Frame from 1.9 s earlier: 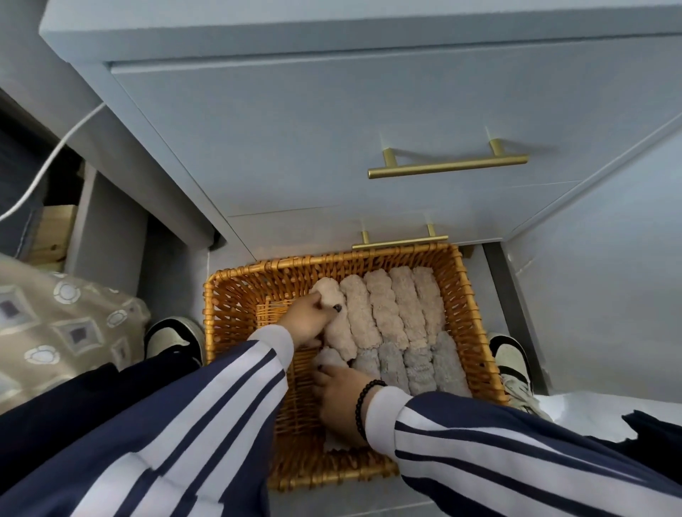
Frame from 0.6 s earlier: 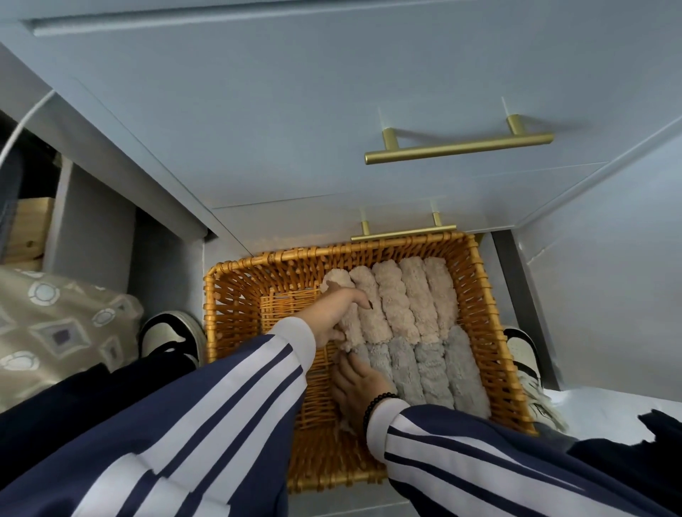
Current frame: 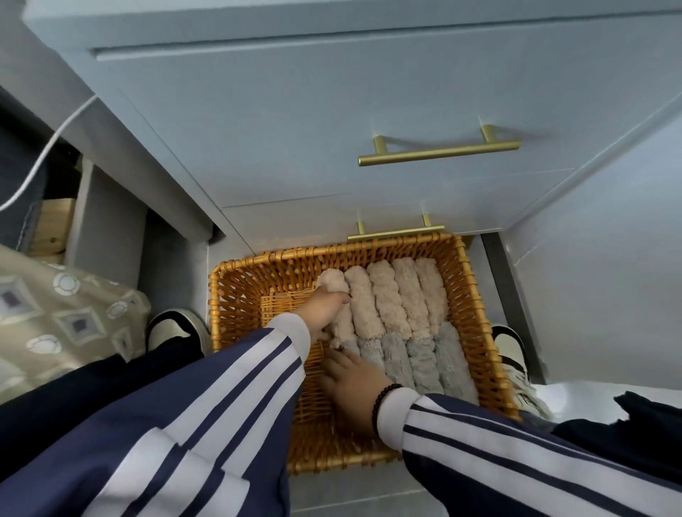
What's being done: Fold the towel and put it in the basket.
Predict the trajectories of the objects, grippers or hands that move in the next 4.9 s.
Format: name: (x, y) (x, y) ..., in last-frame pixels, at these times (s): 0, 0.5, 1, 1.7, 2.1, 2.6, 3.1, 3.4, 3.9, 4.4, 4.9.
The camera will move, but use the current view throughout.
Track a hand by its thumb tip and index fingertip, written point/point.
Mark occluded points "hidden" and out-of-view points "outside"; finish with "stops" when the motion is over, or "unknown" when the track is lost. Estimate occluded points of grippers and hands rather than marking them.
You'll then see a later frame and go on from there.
gray textured towel: hidden outside outside outside outside outside outside outside outside (457, 10) outside
left hand: (348, 296)/(329, 287) (362, 289)/(359, 293) (414, 230)/(389, 231) outside outside unknown
right hand: (338, 405)/(320, 371) (396, 336)/(388, 323) (438, 261)/(434, 266) (664, 12)/(598, 35) outside outside outside unknown

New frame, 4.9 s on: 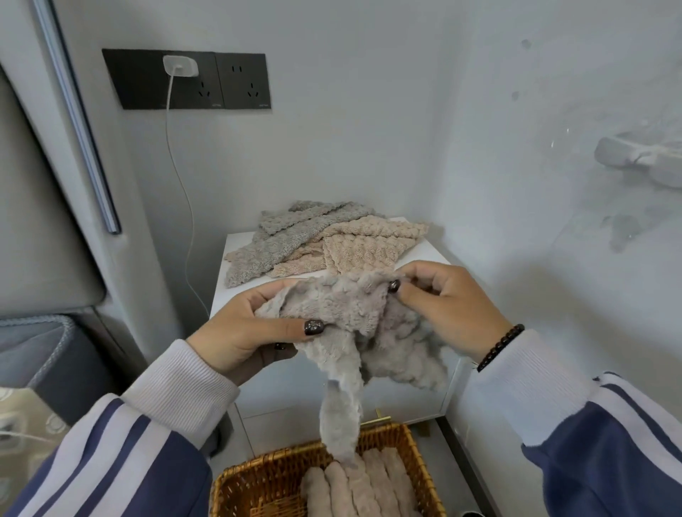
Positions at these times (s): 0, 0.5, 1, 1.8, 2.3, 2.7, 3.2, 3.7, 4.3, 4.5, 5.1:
gray textured towel: (357, 325) (347, 384) (318, 324) (316, 308) (304, 322) (301, 322) (286, 327) (290, 321) (296, 314) stops
left hand: (321, 346)/(322, 294) (267, 306)/(269, 325) (243, 282)/(251, 280) (227, 269)/(239, 275) (242, 294)/(233, 295) (249, 306)/(247, 284) (223, 307)/(220, 289) (206, 294)/(203, 278) (201, 298)/(205, 280) (201, 297)/(205, 279) (204, 305)/(207, 289)
right hand: (391, 285)/(385, 291) (364, 334)/(373, 282) (385, 266)/(401, 278) (372, 238)/(368, 250) (369, 297)/(373, 301) (367, 301)/(358, 273) (357, 295)/(361, 299) (351, 279)/(357, 268) (368, 273)/(372, 267) (367, 272)/(371, 268) (362, 268)/(369, 270)

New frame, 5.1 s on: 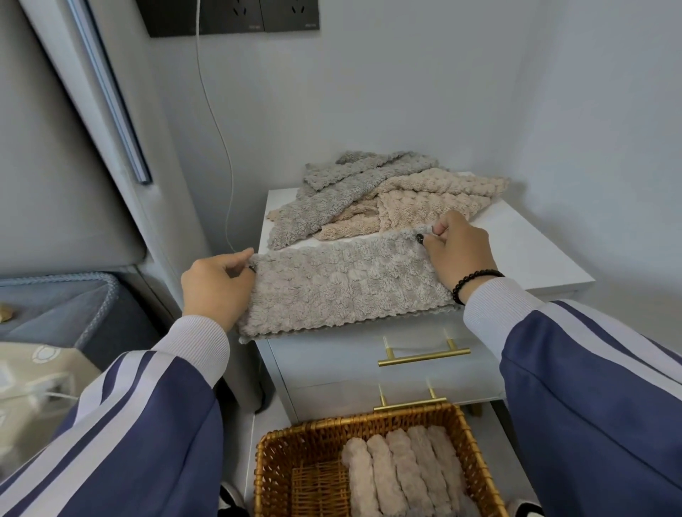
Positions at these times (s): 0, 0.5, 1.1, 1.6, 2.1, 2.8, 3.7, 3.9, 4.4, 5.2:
gray textured towel: (343, 282) (339, 289) (341, 284) (357, 289) (401, 315) (419, 308) (394, 339) (387, 340) (378, 352) (411, 327)
left hand: (246, 269)/(249, 252) (313, 264)/(314, 242) (290, 261)/(277, 246) (276, 264)/(268, 269) (280, 288)/(279, 278) (295, 265)/(308, 261) (363, 299)/(388, 293) (362, 303)/(394, 301) (367, 304)/(376, 295) (370, 307)/(364, 286)
right hand: (429, 232)/(437, 234) (354, 258)/(339, 238) (375, 250)/(387, 246) (428, 250)/(422, 243) (522, 261)/(525, 258) (513, 245)/(523, 225) (420, 318)/(425, 293) (383, 340)/(390, 296) (407, 341)/(375, 295) (435, 289)/(442, 267)

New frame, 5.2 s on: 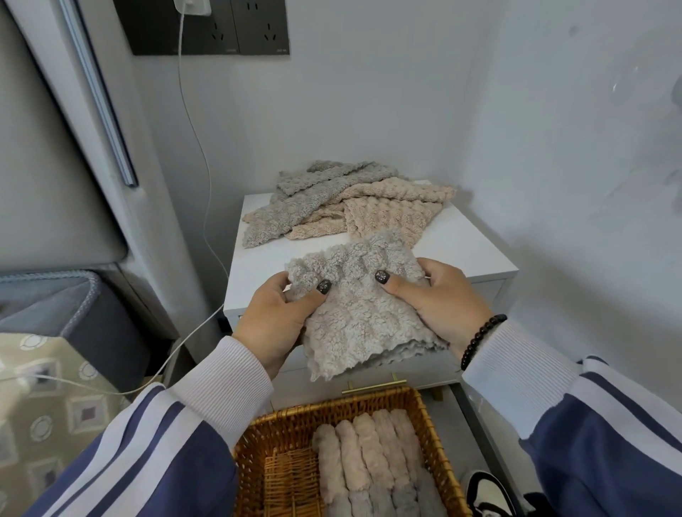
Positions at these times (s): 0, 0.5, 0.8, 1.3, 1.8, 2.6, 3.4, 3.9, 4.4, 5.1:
gray textured towel: (360, 304) (360, 299) (362, 291) (349, 287) (364, 279) (336, 297) (318, 355) (336, 401) (328, 494) outside
left hand: (327, 289)/(323, 272) (333, 292)/(338, 284) (366, 303)/(346, 279) (352, 294)/(333, 277) (383, 326)/(374, 277) (321, 290)/(341, 288) (310, 311)/(312, 304) (327, 356)/(310, 349) (324, 443)/(316, 463) (297, 506)/(286, 512)
right hand: (371, 267)/(390, 257) (375, 299)/(384, 277) (391, 290)/(406, 251) (368, 320)/(375, 246) (386, 325)/(376, 245) (324, 316)/(348, 266) (314, 384)/(309, 355) (328, 427)/(328, 408) (327, 513)/(329, 486) outside

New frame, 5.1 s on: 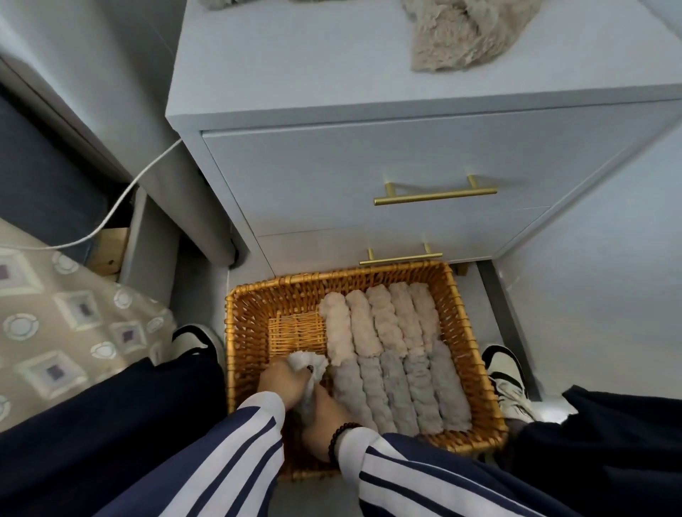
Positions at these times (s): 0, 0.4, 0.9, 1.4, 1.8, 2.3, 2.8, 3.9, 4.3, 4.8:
gray textured towel: (307, 382) (317, 391) (330, 401) (337, 403) (334, 405) (332, 411) (332, 411) hidden hidden hidden
beige textured towel: (464, 30) (464, 30) (464, 30) (464, 30) (464, 30) (464, 30) (464, 30) (464, 30) (461, 21) (465, 13)
left hand: (304, 369)/(292, 371) (323, 374)/(301, 373) (330, 366)/(336, 379) (331, 358)/(355, 388) (325, 360)/(343, 387) (316, 343)/(312, 357) (341, 295)/(313, 301) outside outside outside/(372, 22)
right hand: (303, 424)/(308, 383) (305, 419)/(326, 390) (337, 409)/(347, 393) (354, 398)/(348, 393) (356, 399)/(351, 395) (377, 390)/(367, 379) (409, 324)/(393, 334) (556, 49)/(539, 35) (478, 72)/(486, 50) outside

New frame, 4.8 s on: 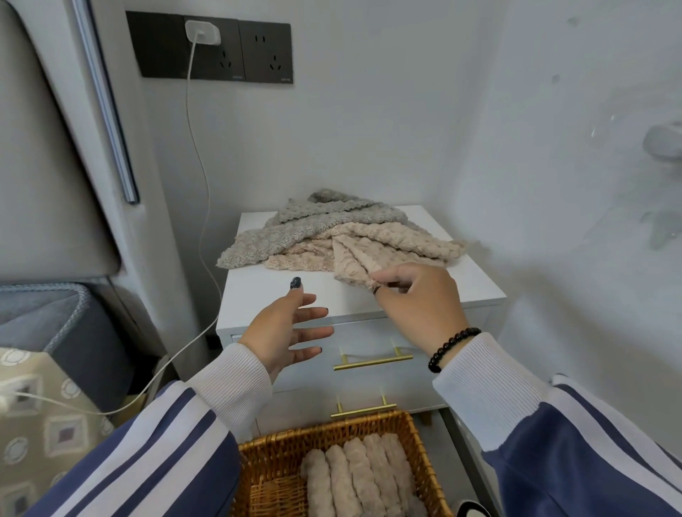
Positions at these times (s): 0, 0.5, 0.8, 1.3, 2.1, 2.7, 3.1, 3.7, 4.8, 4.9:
beige textured towel: (384, 252) (377, 274) (365, 275) (359, 286) (340, 319) (332, 324) (342, 320) (287, 279) (307, 293) (301, 293)
gray textured towel: (298, 228) (298, 228) (298, 228) (298, 228) (298, 228) (316, 234) (399, 234) (362, 265) (352, 209) (351, 209)
beige textured towel: (300, 257) (300, 257) (300, 257) (300, 257) (300, 257) (300, 257) (300, 257) (300, 257) (304, 217) (304, 217)
dark gray textured towel: (330, 199) (330, 199) (330, 199) (330, 199) (330, 199) (330, 199) (330, 199) (330, 199) (391, 209) (391, 208)
left hand: (298, 281)/(319, 296) (324, 301)/(334, 307) (312, 315)/(318, 312) (313, 308)/(312, 308) (329, 292)/(326, 308) (300, 295)/(296, 307) (303, 291)/(308, 296) (229, 248)/(234, 236) (259, 243)/(268, 242) (254, 242)/(263, 239)
right hand: (378, 282)/(367, 274) (360, 337)/(328, 319) (375, 294)/(359, 282) (419, 264)/(410, 269) (347, 332)/(344, 335) (380, 234)/(380, 236) (492, 225)/(488, 231) (343, 321)/(362, 267) (341, 236)/(356, 214) (343, 236)/(355, 212)

